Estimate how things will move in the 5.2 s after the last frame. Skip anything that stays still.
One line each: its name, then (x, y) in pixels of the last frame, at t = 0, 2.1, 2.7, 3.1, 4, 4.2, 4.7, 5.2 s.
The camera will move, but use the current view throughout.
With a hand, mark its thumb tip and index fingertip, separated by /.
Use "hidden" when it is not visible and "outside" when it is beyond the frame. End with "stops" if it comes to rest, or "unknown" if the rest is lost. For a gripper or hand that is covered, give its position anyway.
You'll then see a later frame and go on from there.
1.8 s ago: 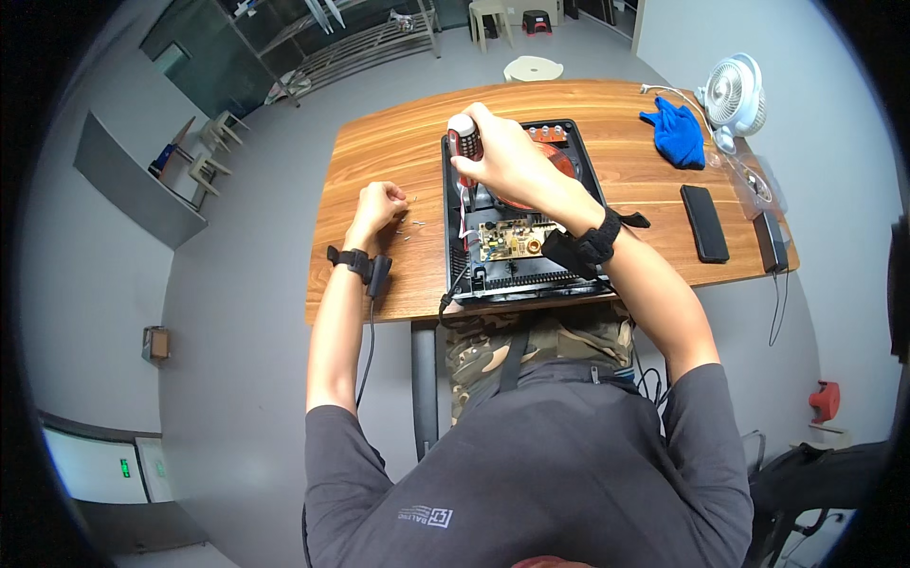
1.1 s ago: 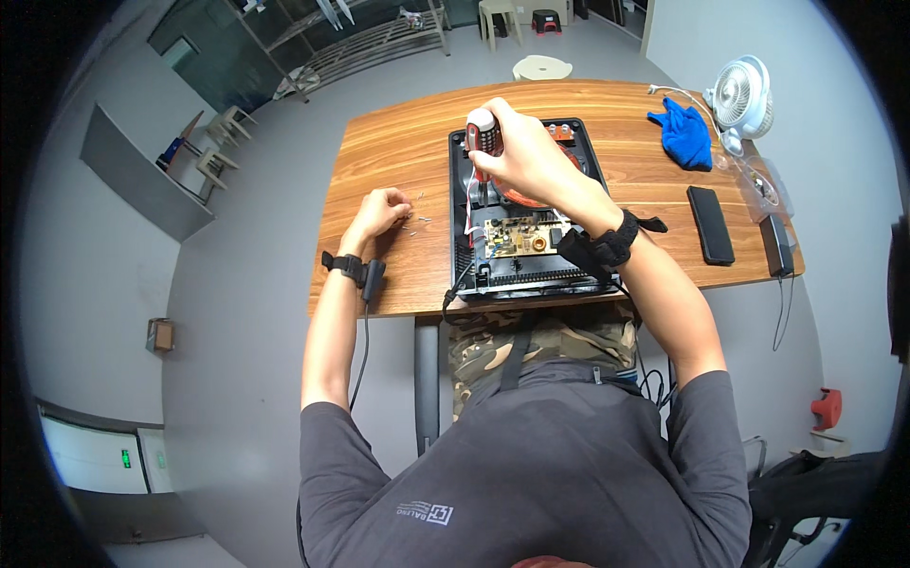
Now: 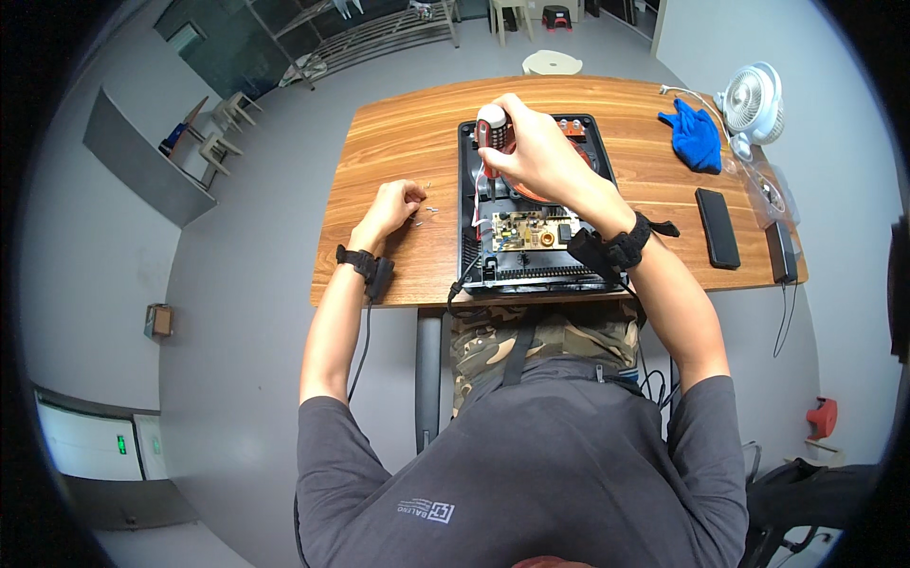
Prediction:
red and white screwdriver: (491, 145) (496, 166) (484, 189) (485, 193) (484, 192) (484, 192) (486, 195) (478, 194)
left hand: (416, 204)/(421, 194) (472, 214)/(477, 195) (491, 228)/(487, 216) (493, 230)/(489, 217) (495, 229)/(489, 213) (495, 230)/(488, 214) (495, 234)/(489, 219) (496, 227)/(487, 203)
right hand: (483, 149)/(496, 120) (492, 176)/(486, 134) (482, 204)/(477, 163) (483, 210)/(475, 168) (482, 207)/(474, 165) (482, 209)/(474, 167) (470, 198)/(487, 172) (462, 204)/(496, 177)

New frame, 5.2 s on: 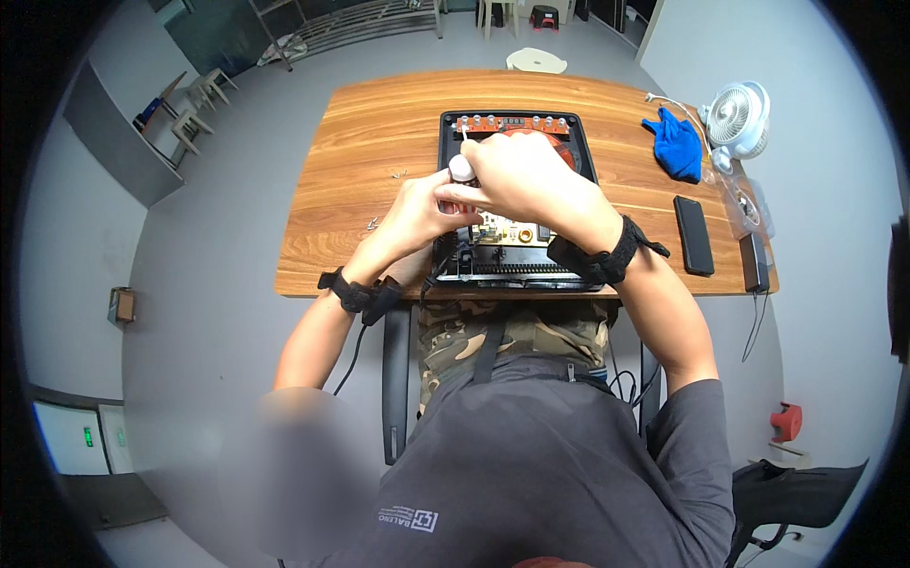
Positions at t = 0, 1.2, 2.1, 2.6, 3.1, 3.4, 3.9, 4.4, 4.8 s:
red and white screwdriver: (461, 185) (450, 197) (441, 196) (449, 188) (445, 181) (449, 186) (455, 183) (462, 186) (470, 162)
left hand: (475, 219)/(467, 195) (468, 210)/(461, 201) (458, 216)/(458, 205) (466, 211)/(459, 208) (466, 213)/(463, 209) (468, 214)/(461, 208) (466, 216)/(458, 203) (468, 213)/(461, 204) (458, 229)/(464, 211)
right hand: (445, 193)/(481, 168) (435, 183)/(474, 178) (447, 192)/(435, 169) (454, 186)/(455, 166) (450, 190)/(464, 158) (439, 185)/(464, 153) (448, 182)/(464, 148) (453, 171)/(467, 142) (451, 144)/(472, 115)

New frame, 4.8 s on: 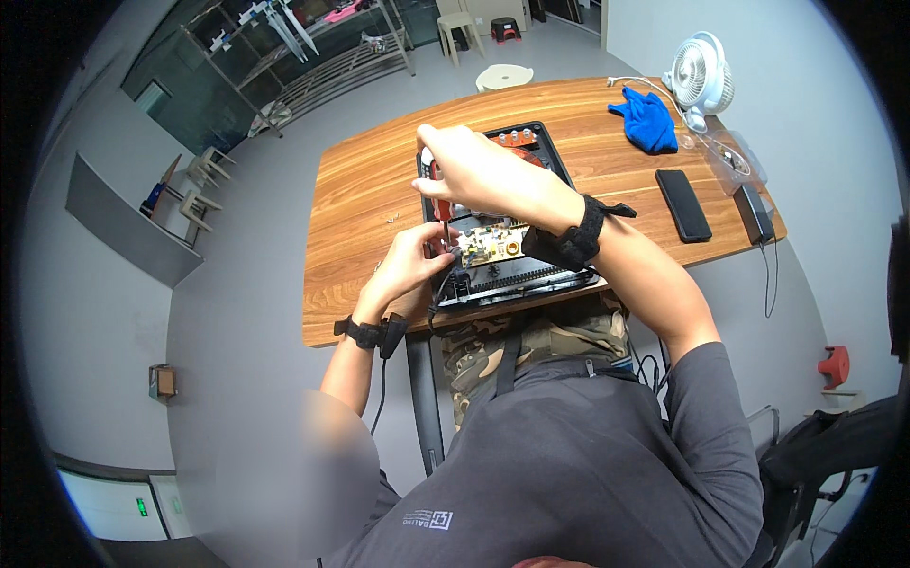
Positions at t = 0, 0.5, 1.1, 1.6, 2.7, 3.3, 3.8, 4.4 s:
red and white screwdriver: (439, 196) (456, 162) (465, 164) (474, 162) (523, 139) (614, 171) (608, 176) (608, 182)
left hand: (452, 256)/(454, 239) (385, 221)/(387, 214) (392, 225)/(391, 218) (393, 226)/(390, 218) (527, 176)/(525, 187) (578, 187)/(574, 180) (612, 203)/(609, 197) (612, 203)/(609, 194)
right hand: (418, 185)/(431, 154) (438, 151)/(459, 124) (449, 154)/(470, 128) (457, 150)/(477, 125) (499, 154)/(515, 129) (603, 176)/(621, 169) (603, 203)/(611, 182) (608, 191)/(617, 181)

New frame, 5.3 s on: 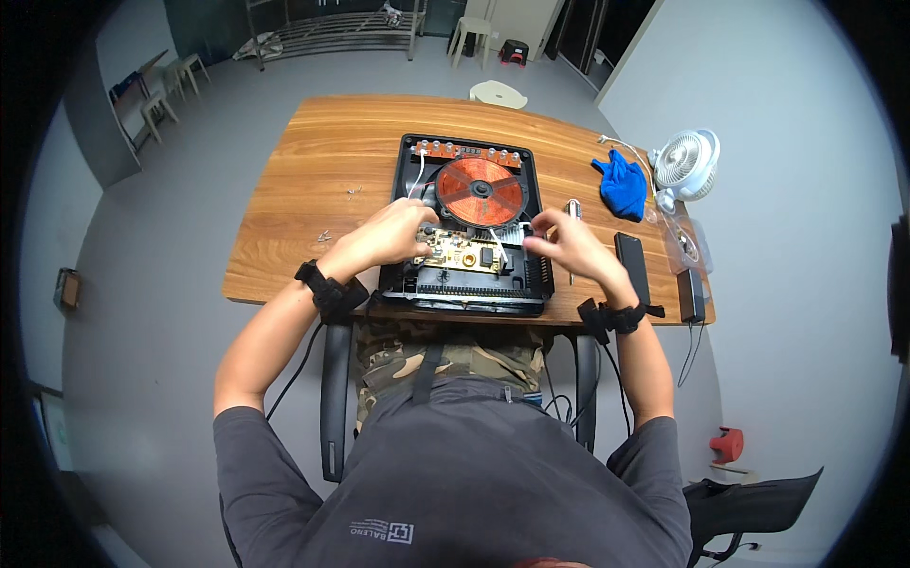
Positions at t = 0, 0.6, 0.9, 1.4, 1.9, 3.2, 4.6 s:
left hand: (426, 249)/(433, 222) (406, 252)/(419, 233) (407, 238)/(418, 232) (408, 233)/(411, 227) (412, 229)/(411, 219) (412, 233)/(411, 229) (408, 203)/(408, 200)
right hand: (525, 244)/(536, 229) (499, 275)/(507, 250) (500, 262)/(508, 238) (429, 273)/(423, 251) (430, 271)/(425, 255) (434, 273)/(425, 253) (436, 273)/(426, 246)

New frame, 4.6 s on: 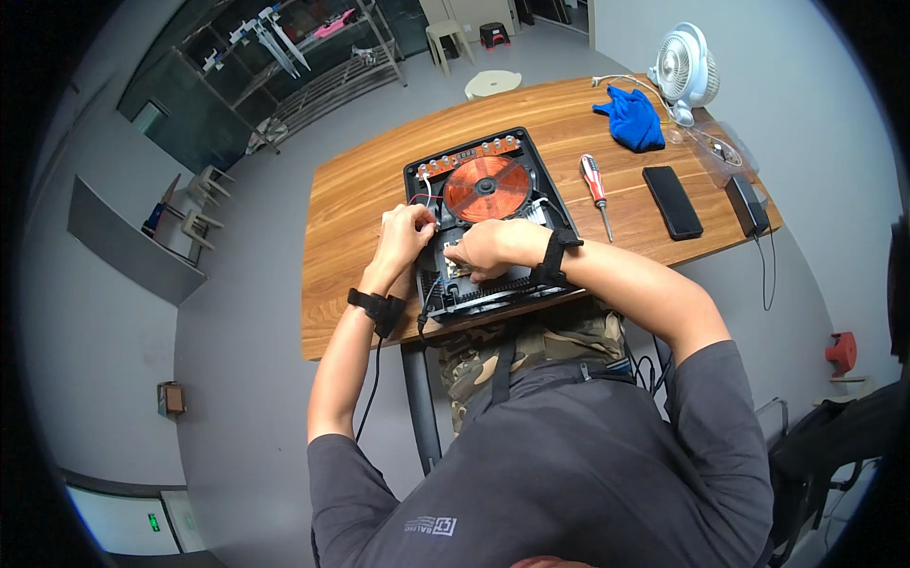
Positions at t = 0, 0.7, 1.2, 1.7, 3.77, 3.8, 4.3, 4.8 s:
round copper induction coil: (485, 187) (485, 187) (488, 187) (487, 191) (490, 173) (489, 173) (469, 152) (423, 148)
yellow circuit board with heatsink: (481, 258) (481, 258) (492, 250) (491, 251) (504, 248) (504, 248) (496, 241) (427, 245)
left hand: (431, 226)/(430, 223) (444, 265)/(440, 252) (471, 285)/(473, 246) (470, 276)/(469, 246) (480, 273)/(468, 251) (479, 273)/(468, 251) (474, 270)/(457, 247) (401, 272)/(387, 248)
right hand: (477, 279)/(461, 258) (467, 259)/(455, 246) (510, 179)/(520, 158) (507, 173)/(525, 169) (521, 141)/(528, 147) (520, 143)/(528, 148) (508, 120)/(511, 130) (467, 113)/(467, 122)

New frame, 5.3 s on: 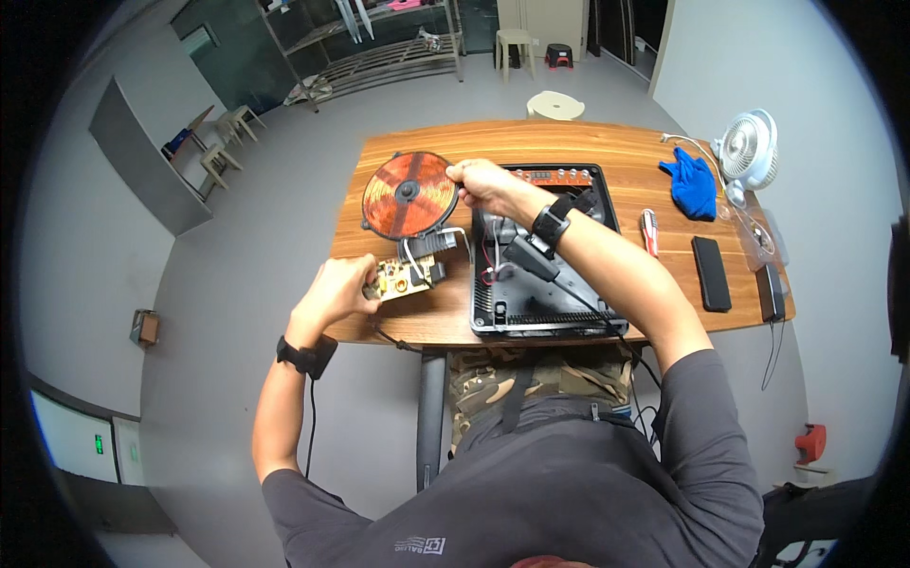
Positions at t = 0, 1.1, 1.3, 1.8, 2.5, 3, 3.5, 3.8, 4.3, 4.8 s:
red and white screwdriver: (650, 239) (650, 239) (650, 239) (650, 239) (650, 239) (648, 244) (645, 235) (647, 151) (598, 152) (599, 154)
round copper induction coil: (408, 193) (406, 241) (399, 243) stops
yellow circuit board with heatsink: (400, 277) (406, 295) (401, 298) (400, 297) (376, 289) stops
left hand: (374, 298)/(365, 277) (380, 308)/(375, 292) (377, 313)/(371, 295) (374, 307)/(368, 289) (522, 249)/(521, 238) (538, 215)/(542, 203) (542, 218)/(545, 207) (545, 215)/(550, 206) stops
right hand: (444, 169)/(447, 180) (434, 225)/(435, 230) (421, 231)/(426, 239) (447, 191)/(455, 198) (620, 183)/(631, 193) (630, 227)/(647, 227) (633, 220)/(645, 222) (642, 141)/(653, 126) (595, 154)/(603, 134) (597, 153)/(605, 135)

